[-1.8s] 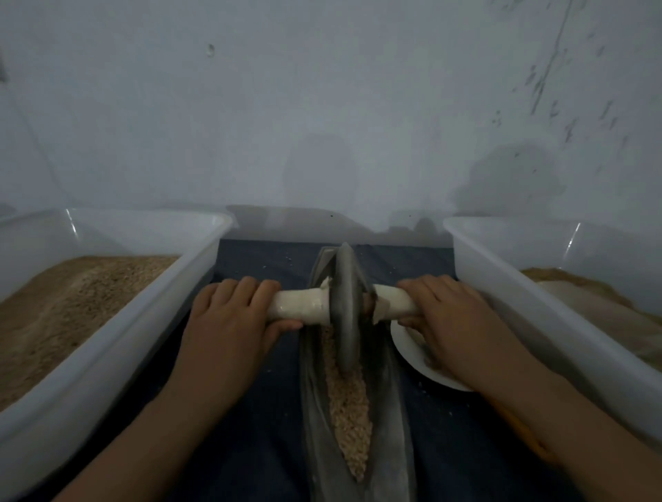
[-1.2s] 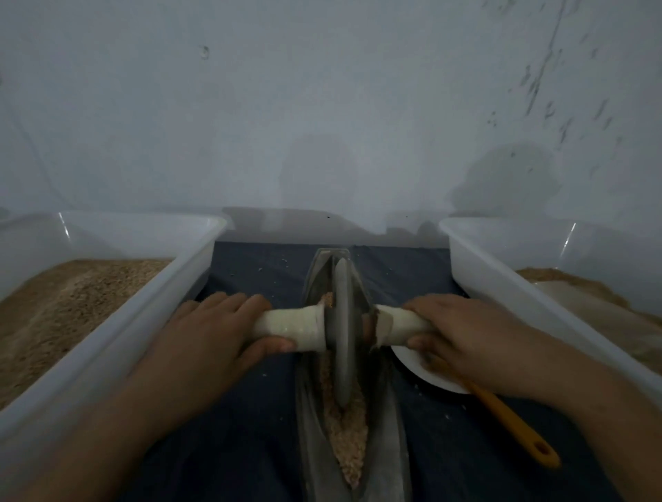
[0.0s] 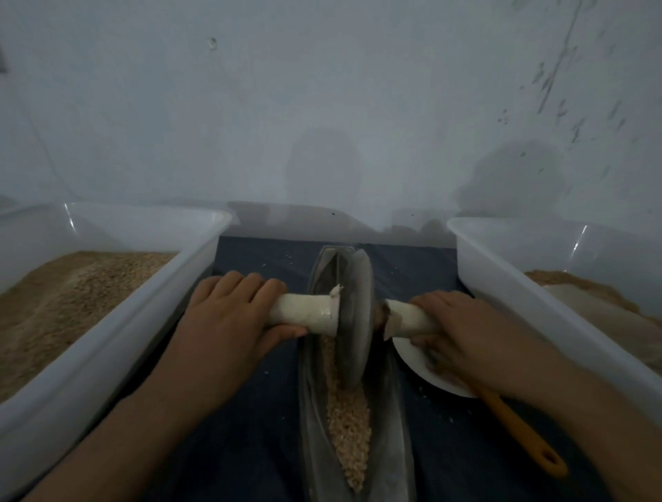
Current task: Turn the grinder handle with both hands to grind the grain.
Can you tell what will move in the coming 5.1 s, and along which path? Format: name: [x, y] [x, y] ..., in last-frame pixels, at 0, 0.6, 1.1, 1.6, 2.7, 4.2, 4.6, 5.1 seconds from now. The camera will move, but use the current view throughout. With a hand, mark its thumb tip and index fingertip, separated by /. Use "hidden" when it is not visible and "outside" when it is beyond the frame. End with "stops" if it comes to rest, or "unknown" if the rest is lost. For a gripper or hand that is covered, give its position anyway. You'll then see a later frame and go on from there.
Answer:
metal grinding wheel with white-wrapped handles: [356, 318] [348, 307] [350, 346] [357, 324] [350, 339] [354, 349] [348, 304] [350, 339]
left hand: [304, 330]/[275, 313] [296, 331]/[267, 307] [290, 354]/[269, 345] [309, 340]/[278, 321] [295, 350]/[271, 343] [275, 367]/[270, 343] [297, 325]/[276, 299] [296, 353]/[276, 336]
right hand: [401, 328]/[393, 301] [397, 314]/[389, 279] [414, 358]/[418, 355] [408, 347]/[405, 337] [412, 350]/[411, 348] [424, 371]/[428, 367] [396, 311]/[388, 281] [415, 354]/[415, 354]

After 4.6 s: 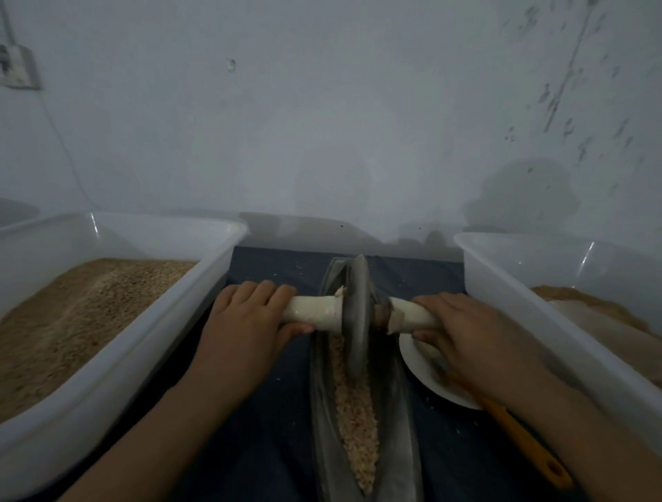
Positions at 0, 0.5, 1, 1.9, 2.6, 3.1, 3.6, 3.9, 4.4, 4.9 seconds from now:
metal grinding wheel with white-wrapped handles: [358, 315] [361, 348] [361, 331] [366, 350] [364, 334] [357, 319] [367, 356] [358, 326] [372, 354] [356, 310]
left hand: [309, 334]/[289, 307] [311, 358]/[290, 343] [315, 346]/[296, 314] [304, 368]/[290, 340] [315, 347]/[299, 317] [315, 327]/[300, 295] [302, 373]/[288, 346] [321, 340]/[302, 303] [311, 366]/[299, 335] [307, 334]/[292, 302]
right hand: [405, 322]/[397, 293] [423, 364]/[423, 364] [414, 349]/[408, 340] [427, 372]/[434, 369] [418, 354]/[411, 343] [411, 330]/[403, 316] [437, 380]/[435, 374] [414, 337]/[404, 325] [434, 380]/[440, 373] [404, 321]/[398, 289]

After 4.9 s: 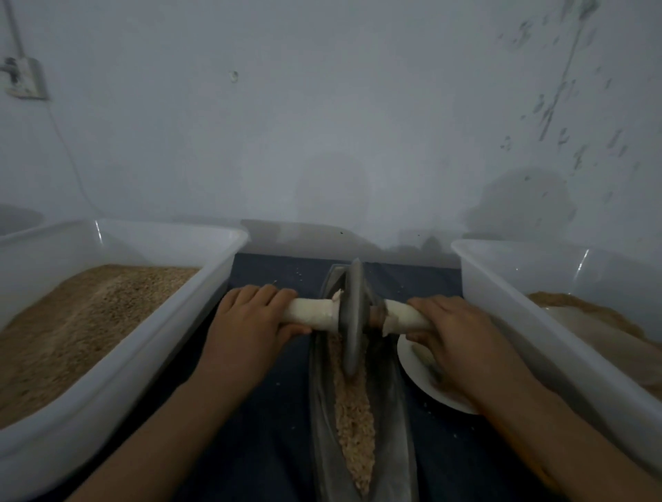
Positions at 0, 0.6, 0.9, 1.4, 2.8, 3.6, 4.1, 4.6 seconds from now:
metal grinding wheel with white-wrapped handles: [354, 316] [358, 334] [356, 321] [359, 344] [363, 358] [367, 361] [355, 315] [356, 355]
left hand: [306, 340]/[292, 308] [309, 347]/[304, 319] [319, 338]/[298, 305] [317, 353]/[293, 335] [300, 370]/[288, 356] [301, 373]/[290, 346] [315, 325]/[301, 295] [299, 366]/[283, 362]
right hand: [402, 326]/[396, 295] [414, 348]/[407, 340] [404, 331]/[396, 304] [417, 357]/[417, 356] [429, 378]/[429, 370] [427, 384]/[432, 382] [403, 325]/[394, 300] [416, 364]/[416, 359]

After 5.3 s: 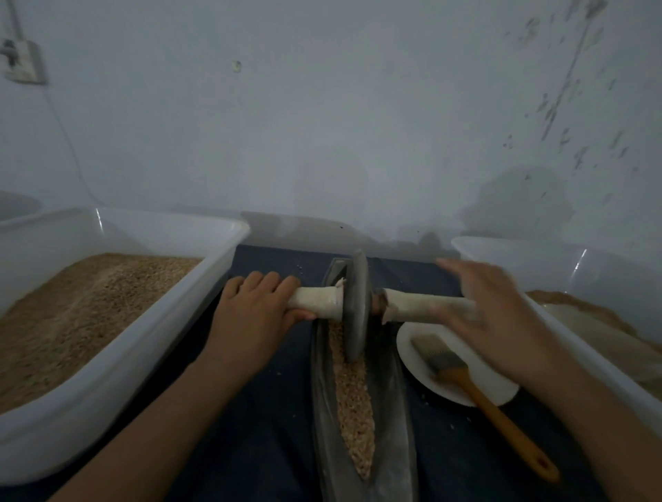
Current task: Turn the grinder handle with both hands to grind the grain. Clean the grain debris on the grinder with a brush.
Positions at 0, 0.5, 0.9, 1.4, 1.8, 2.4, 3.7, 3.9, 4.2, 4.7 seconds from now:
metal grinding wheel with white-wrapped handles: [357, 304] [354, 305] [353, 304] [353, 303] [353, 304] [352, 304] [355, 339] stops
orange-handled brush: [480, 400] [485, 396] [556, 350] [442, 319] [374, 359] [378, 349] [365, 262] [375, 273] [368, 269] [464, 232]
left hand: [307, 322]/[288, 299] [315, 316]/[290, 296] [311, 312]/[294, 287] [308, 314]/[290, 290] [309, 313]/[289, 290] [311, 313]/[291, 287] [287, 354]/[296, 328] stops
right hand: [426, 297]/[429, 250] [481, 398]/[458, 369] [591, 338]/[544, 324] [437, 249]/[443, 298] [359, 303]/[374, 328] [369, 292]/[382, 314] [368, 236]/[368, 266] [375, 246]/[371, 269] [366, 246]/[367, 269] [462, 214]/[450, 230]

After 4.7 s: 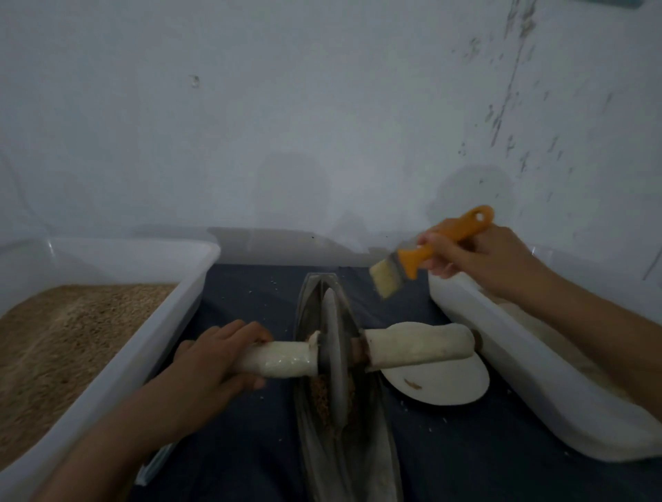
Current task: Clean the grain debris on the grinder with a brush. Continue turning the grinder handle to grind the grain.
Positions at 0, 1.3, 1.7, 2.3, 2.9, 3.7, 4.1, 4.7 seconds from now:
metal grinding wheel with white-wrapped handles: [335, 355] [337, 353] [335, 322] [342, 361] [348, 376] [348, 369] [332, 327] [343, 351]
orange-handled brush: [428, 250] [460, 426] stops
left hand: [270, 377]/[276, 352] [288, 362]/[288, 335] [295, 322]/[269, 319] [287, 357]/[276, 344] [288, 397]/[258, 375] [288, 383]/[277, 360] [289, 343]/[264, 329] [292, 361]/[275, 351]
right hand: [425, 231]/[416, 246] [381, 362]/[365, 330] [369, 332]/[365, 300] [384, 368]/[366, 328] [404, 389]/[380, 365] [401, 387]/[390, 369] [383, 341]/[375, 314] [389, 356]/[374, 330]

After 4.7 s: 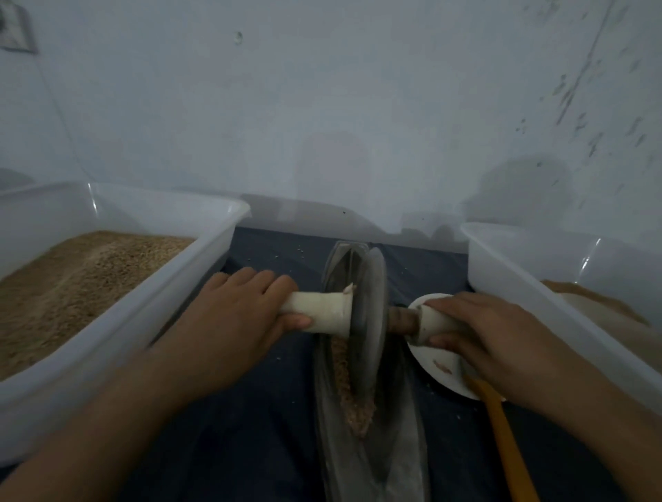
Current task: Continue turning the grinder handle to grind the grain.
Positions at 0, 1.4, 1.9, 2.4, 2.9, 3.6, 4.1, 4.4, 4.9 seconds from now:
metal grinding wheel with white-wrapped handles: [369, 319] [370, 334] [359, 302] [363, 299] [374, 333] [376, 322] [358, 288] [373, 321] [363, 293]
left hand: [313, 319]/[296, 310] [296, 337]/[295, 319] [312, 308]/[298, 280] [312, 300]/[298, 276] [303, 333]/[302, 312] [315, 317]/[298, 299] [308, 295]/[292, 269] [312, 321]/[297, 296] [308, 301]/[288, 275]
right hand: [420, 331]/[406, 302] [446, 372]/[423, 339] [417, 316]/[406, 288] [422, 309]/[412, 282] [436, 367]/[431, 340] [435, 356]/[429, 337] [419, 307]/[412, 278] [436, 351]/[427, 331] [430, 338]/[419, 287]

